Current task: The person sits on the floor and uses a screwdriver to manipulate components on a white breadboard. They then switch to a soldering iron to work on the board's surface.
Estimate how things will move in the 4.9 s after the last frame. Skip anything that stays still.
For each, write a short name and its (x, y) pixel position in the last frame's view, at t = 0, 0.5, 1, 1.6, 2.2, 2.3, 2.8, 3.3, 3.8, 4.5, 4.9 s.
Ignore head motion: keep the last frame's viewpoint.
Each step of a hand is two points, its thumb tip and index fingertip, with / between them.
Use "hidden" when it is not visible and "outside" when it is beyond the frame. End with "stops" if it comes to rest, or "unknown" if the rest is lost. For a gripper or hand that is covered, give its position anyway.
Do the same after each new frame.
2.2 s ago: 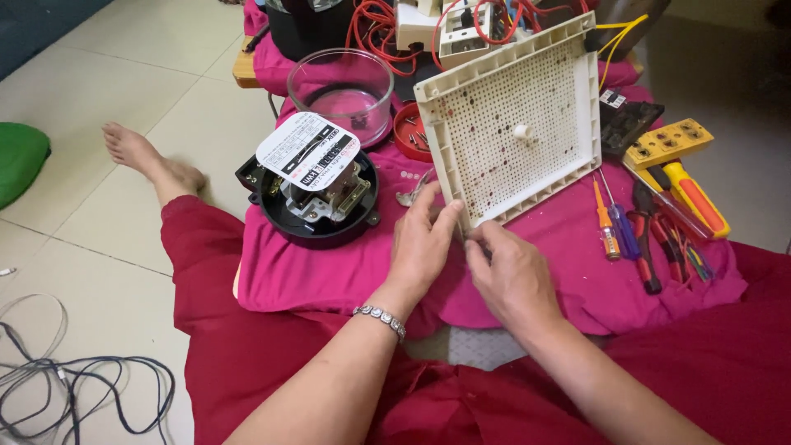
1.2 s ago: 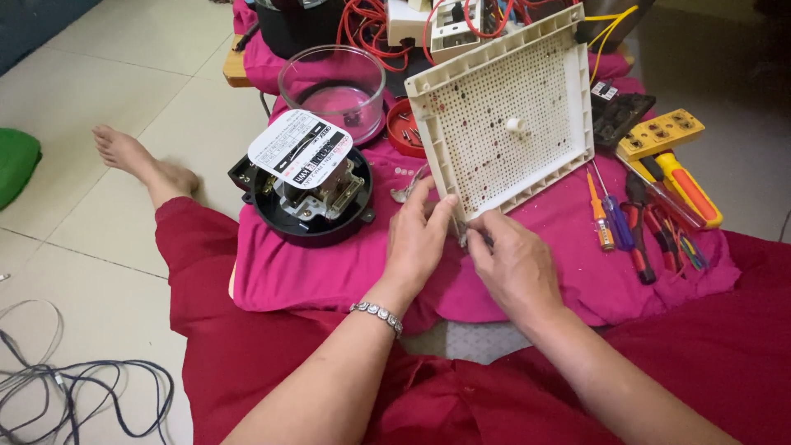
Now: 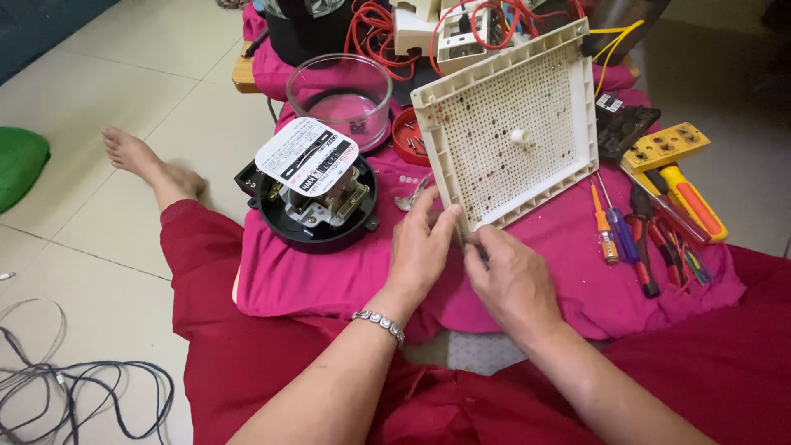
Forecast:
right hand: (472, 253)/(472, 249) (478, 242)/(477, 235) (480, 228)/(480, 219) (475, 226)/(474, 220) (477, 244)/(479, 240) (476, 246)/(477, 242) (471, 247)/(473, 241) (471, 247)/(471, 240) (480, 254)/(479, 246) (479, 247)/(479, 242) (478, 245)/(482, 244)

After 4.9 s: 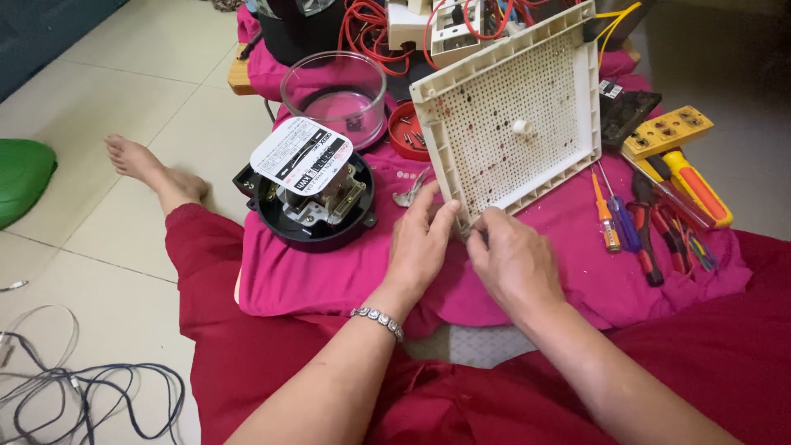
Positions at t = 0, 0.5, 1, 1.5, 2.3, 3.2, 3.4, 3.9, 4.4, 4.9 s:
white perforated plastic board: (510, 119) (506, 121) (507, 120) (509, 120) (504, 124) (503, 134) (499, 133) (472, 115) (490, 126) (496, 136)
orange tester screwdriver: (606, 215) (606, 215) (606, 215) (606, 215) (606, 215) (606, 215) (606, 215) (604, 166) (602, 162) (557, 205)
small gray wad of lint: hidden hidden hidden hidden (553, 202) (516, 223) stops
left hand: (454, 207)/(453, 182) (451, 206)/(451, 181) (454, 208)/(452, 184) (455, 209)/(455, 184) (445, 206)/(445, 182) (448, 204)/(446, 187) (447, 206)/(445, 189) (428, 202)/(421, 192) (438, 204)/(431, 193) (440, 202)/(432, 186)
right hand: (477, 239)/(481, 238) (490, 243)/(495, 237) (479, 241)/(483, 241) (477, 239)/(480, 238) (571, 217)/(565, 205) (576, 205)/(560, 197) (589, 218)/(602, 198) (598, 195)/(607, 192) (600, 192)/(605, 195) (533, 232)/(536, 229)

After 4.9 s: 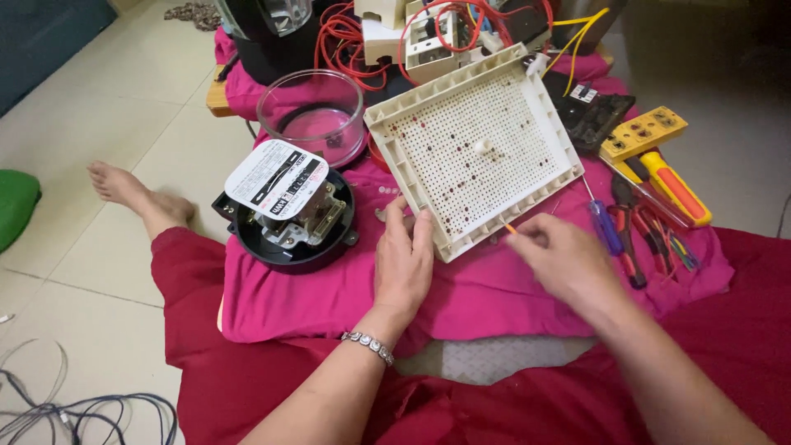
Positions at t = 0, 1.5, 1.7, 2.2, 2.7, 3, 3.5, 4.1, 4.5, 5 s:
orange tester screwdriver: (515, 232) (514, 237) (514, 255) (506, 234) (511, 263) (508, 272) (486, 270) (492, 273) (479, 266) (491, 258)
small gray wad of lint: (493, 239) (495, 249) (486, 250) (477, 227) (473, 229) (469, 233) (465, 239) (465, 236) (463, 236) (475, 228)
left hand: (422, 217)/(414, 201) (430, 224)/(404, 190) stops
right hand: (517, 243)/(521, 239) (505, 243)/(507, 244) (490, 239)/(489, 243) (486, 232)/(487, 230) (513, 267)/(500, 233) (507, 265)/(494, 245) (497, 266)/(483, 252) (500, 265)/(487, 253) (496, 264)/(483, 253) (511, 255)/(498, 245)

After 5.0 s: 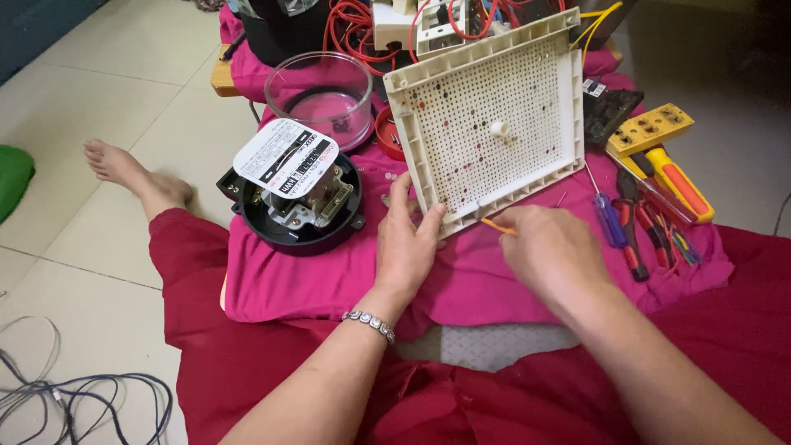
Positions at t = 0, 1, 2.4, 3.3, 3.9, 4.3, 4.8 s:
orange tester screwdriver: (506, 230) (503, 241) (518, 242) (508, 235) (497, 224) (488, 228) (482, 240)
small gray wad of lint: (480, 213) (465, 220) (473, 218) (484, 214) (473, 216) (481, 225) (467, 232)
right hand: (513, 242)/(500, 233) (499, 249)/(486, 237) (513, 253)/(500, 243) (506, 247)/(492, 238) (503, 233)/(489, 225) (505, 243)/(490, 240) (491, 255)/(479, 243)

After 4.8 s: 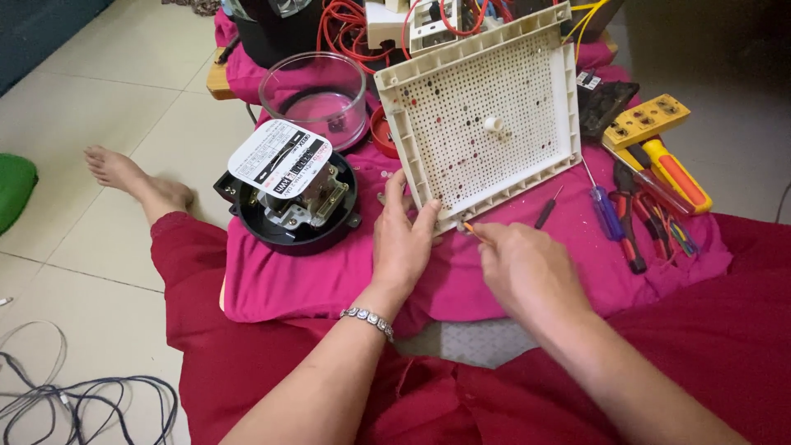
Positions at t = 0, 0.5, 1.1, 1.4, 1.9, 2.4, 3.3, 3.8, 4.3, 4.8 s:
orange tester screwdriver: (477, 235) (500, 237) (497, 231) (494, 226) (488, 220) (475, 224) (473, 227) (474, 226) (479, 227) (495, 222)
small gray wad of lint: (462, 227) (465, 226) (468, 215) (470, 213) (468, 214) hidden hidden hidden (455, 216) (451, 208)
left hand: (432, 206)/(409, 174) (431, 204)/(408, 172) (431, 205)/(408, 173) (432, 205)/(409, 173) (432, 205)/(409, 171) (431, 206)/(410, 172) (438, 209)/(414, 170) (436, 208)/(412, 169) (425, 202)/(401, 165) (406, 176)/(386, 149)
right hand: (487, 250)/(474, 238) (497, 244)/(485, 233) (498, 241)/(484, 230) (501, 237)/(486, 230) (501, 229)/(489, 232) (492, 236)/(478, 237) (482, 237)/(473, 245) (491, 235)/(474, 237) (489, 240)/(480, 228) (491, 236)/(474, 217)

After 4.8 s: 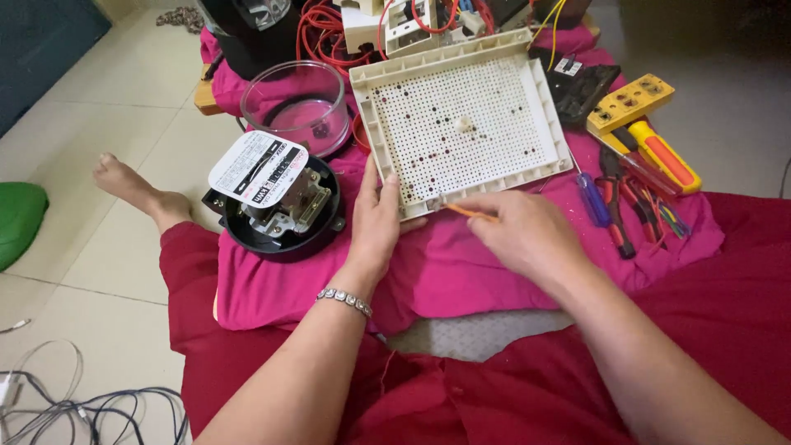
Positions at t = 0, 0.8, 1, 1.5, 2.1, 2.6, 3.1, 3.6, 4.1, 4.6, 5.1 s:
orange tester screwdriver: (480, 215) (480, 214) (473, 209) (484, 176) (467, 154) (470, 150) (457, 159) (465, 158) (464, 153) (474, 152) (490, 154)
left hand: (390, 174)/(370, 149) (414, 185)/(371, 155) (425, 193)/(374, 155) (431, 203)/(378, 154) (425, 200)/(377, 155) (430, 202)/(378, 152) stops
right hand: (475, 229)/(459, 211) (484, 225)/(466, 216) (483, 219)/(465, 211) (473, 192)/(475, 162) (456, 176)/(462, 177) (453, 168)/(460, 174) (447, 184)/(456, 182) (449, 183)/(460, 185) (447, 177)/(463, 184) (456, 180)/(471, 182) (467, 177)/(469, 175)

